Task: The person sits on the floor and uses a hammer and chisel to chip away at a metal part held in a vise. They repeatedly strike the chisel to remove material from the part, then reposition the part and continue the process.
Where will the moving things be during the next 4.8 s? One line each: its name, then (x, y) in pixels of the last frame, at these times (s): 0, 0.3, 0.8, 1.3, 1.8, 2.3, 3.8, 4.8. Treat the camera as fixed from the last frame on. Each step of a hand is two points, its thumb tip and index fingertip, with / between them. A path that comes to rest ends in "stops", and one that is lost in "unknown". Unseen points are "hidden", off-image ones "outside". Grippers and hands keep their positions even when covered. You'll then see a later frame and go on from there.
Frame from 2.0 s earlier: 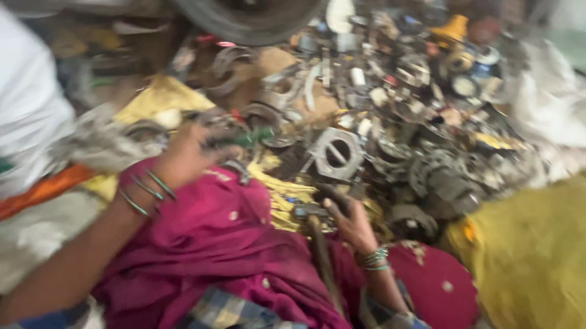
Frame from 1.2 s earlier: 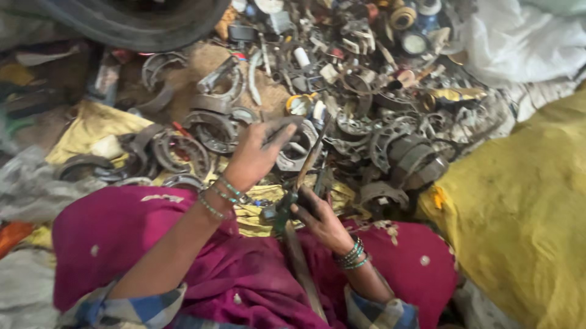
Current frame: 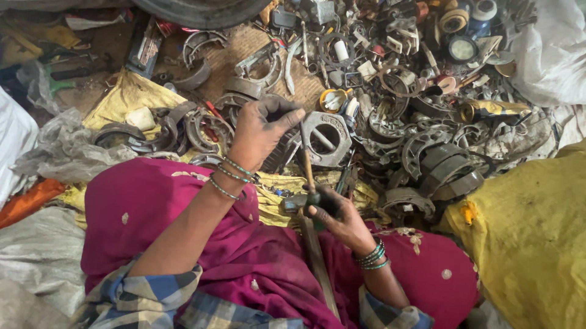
green-handled screwdriver: (310, 181) (334, 172) (348, 173) (326, 179) (322, 179) (322, 179) (313, 197) (316, 194)
finned metal part with white plate: (282, 152) (282, 152) (287, 140) (270, 143) (273, 143) (274, 142) (270, 155) (271, 149)
left hand: (301, 114)/(301, 110) (288, 118)/(278, 108) (299, 150)/(284, 114) (270, 113)/(276, 126) (279, 114)/(278, 116) (281, 116)/(279, 117) (284, 147)/(270, 144) (287, 144)/(271, 140)
right hand: (311, 208)/(309, 187) (336, 192)/(337, 174) (358, 195)/(360, 177) (341, 199)/(339, 183) (335, 197)/(333, 182) (336, 196)/(332, 182) (323, 214)/(321, 196) (325, 205)/(333, 201)

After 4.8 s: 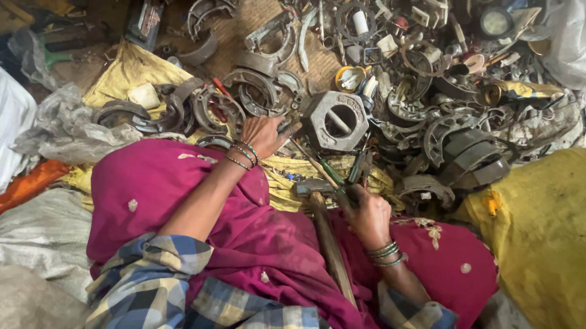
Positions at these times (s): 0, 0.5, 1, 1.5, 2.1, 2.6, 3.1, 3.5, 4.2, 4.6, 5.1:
green-handled screwdriver: (330, 181) (336, 176) (338, 175) (336, 175) (338, 176) (339, 178) (342, 179) (342, 179) (346, 180) stops
finned metal part with white plate: (282, 133) (284, 128) (285, 127) (286, 127) (287, 127) (291, 128) (291, 129) (293, 128) stops
left hand: (299, 128)/(281, 124) (301, 124)/(284, 115) (301, 122)/(285, 113) (302, 123)/(283, 117) (305, 123)/(285, 118) (307, 126)/(290, 118) (307, 127)/(291, 119) (310, 127)/(293, 121) (313, 129)/(295, 123) stops
right hand: (339, 194)/(347, 189) (341, 185)/(353, 187) (344, 188)/(357, 181) (341, 193)/(345, 180) (340, 189)/(351, 171) (339, 181)/(342, 179) (344, 180)/(352, 178) (336, 178)/(342, 176) (341, 176)/(348, 177) (337, 175)/(339, 172) (336, 174)/(341, 173)

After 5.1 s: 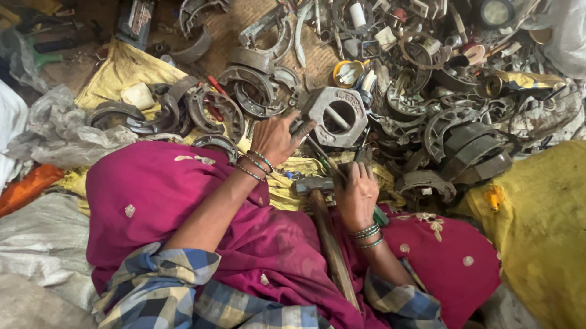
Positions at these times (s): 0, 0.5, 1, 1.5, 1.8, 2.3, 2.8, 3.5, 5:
green-handled screwdriver: (346, 180) (342, 178) (362, 178) (361, 149) (370, 154) (351, 164) (382, 177) (340, 163) (334, 174)
finned metal part with white plate: (297, 127) (299, 128) (306, 125) (302, 135) (319, 160) (324, 156) (308, 149) (293, 130) (290, 128)
left hand: (315, 126)/(297, 118) (318, 128)/(302, 110) (323, 123)/(308, 102) (301, 104)/(305, 119) (318, 127)/(319, 148) (331, 134)/(323, 137) (312, 116)/(317, 136) (295, 97)/(296, 110) (305, 99)/(291, 101)
right hand: (339, 171)/(344, 170) (334, 168)/(337, 163) (344, 161)/(351, 159) (355, 145)/(350, 147) (344, 151)/(348, 143) (337, 156)/(343, 142) (393, 129)/(386, 126) (353, 198)/(347, 165) (352, 196)/(345, 177)

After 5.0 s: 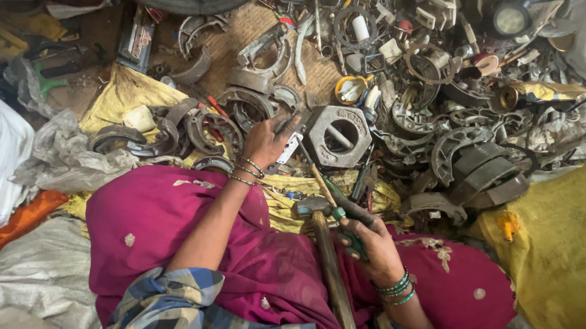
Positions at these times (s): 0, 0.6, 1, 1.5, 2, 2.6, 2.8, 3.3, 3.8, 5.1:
green-handled screwdriver: (330, 198) (330, 199) (330, 199) (332, 200) (332, 206) (339, 197) (335, 201) (340, 197) (348, 188) (344, 193)
finned metal part with white plate: (286, 149) (287, 149) (287, 149) (287, 148) (289, 147) (287, 138) stops
left hand: (298, 122)/(287, 121) (299, 123)/(286, 120) (300, 123)/(286, 121) (303, 130)/(291, 125) (302, 135)/(291, 127) (301, 129)/(289, 114) (302, 131)/(289, 116) (303, 132)/(289, 117) (305, 132)/(290, 116) (309, 135)/(291, 119)
right hand: (349, 222)/(342, 201) (344, 223)/(336, 196) (346, 223)/(337, 196) (350, 218)/(339, 206) (337, 221)/(333, 207) (353, 214)/(344, 196) (341, 217)/(350, 187) (350, 206)/(347, 204) (353, 202)/(372, 186) (348, 199)/(352, 193)

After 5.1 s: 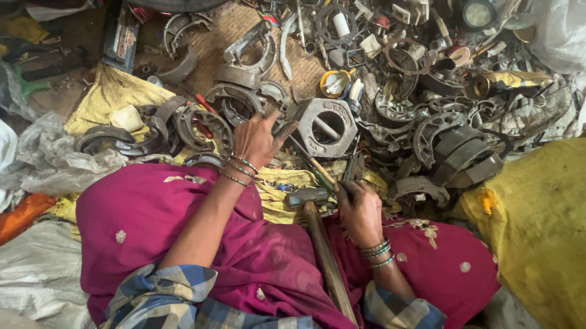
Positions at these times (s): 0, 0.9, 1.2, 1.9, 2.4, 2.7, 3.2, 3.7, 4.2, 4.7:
green-handled screwdriver: (333, 183) (334, 181) (337, 180) (355, 164) (355, 164) (352, 164) (351, 164) (326, 171) (333, 172) (348, 159)
finned metal part with white plate: (277, 132) (282, 135) (285, 135) (308, 147) (319, 151) stops
left hand: (296, 127)/(278, 114) (301, 131)/(283, 119) (303, 132)/(285, 119) (320, 150)/(308, 125) (334, 168)/(319, 128) (334, 166)/(319, 128) (329, 161)/(316, 130) (323, 157)/(313, 132) (325, 156)/(313, 131) (329, 159)/(316, 128)
right hand: (337, 188)/(340, 182) (335, 184)/(337, 178) (339, 183)/(346, 177) (331, 163)/(327, 169) (330, 163)/(332, 168) (330, 166)/(329, 163) (328, 161)/(328, 162) (330, 170)/(331, 156) (330, 166)/(334, 156) (329, 160)/(328, 159)

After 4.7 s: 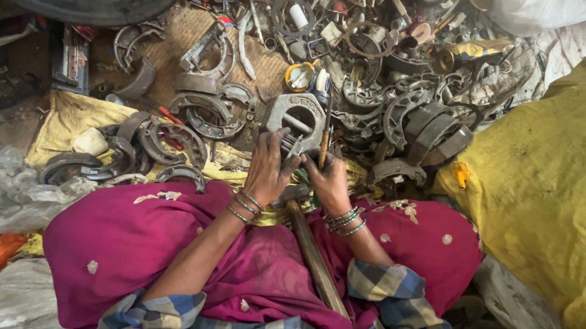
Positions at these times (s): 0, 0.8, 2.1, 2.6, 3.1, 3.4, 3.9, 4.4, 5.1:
green-handled screwdriver: (323, 154) (330, 129) (339, 129) (340, 122) (335, 132) (327, 139) (333, 154) (312, 183) (310, 182)
finned metal part with white plate: (289, 147) (296, 125) (293, 129) (298, 127) (300, 131) (297, 135) (268, 126) (265, 120) (270, 121)
left hand: (302, 157)/(286, 126) (302, 129)/(288, 103) (292, 136)/(284, 108) (294, 139)/(294, 111) (296, 143)/(294, 110) (294, 137)/(285, 106) (265, 117)/(275, 114) (261, 103)/(264, 102) (268, 106)/(266, 104)
right hand: (303, 157)/(303, 156) (313, 127)/(312, 139) (321, 123)/(317, 124) (320, 127)/(322, 133) (320, 138)/(327, 120) (309, 149)/(315, 125) (333, 157)/(321, 150) (322, 209)/(318, 181) (320, 203)/(318, 183)

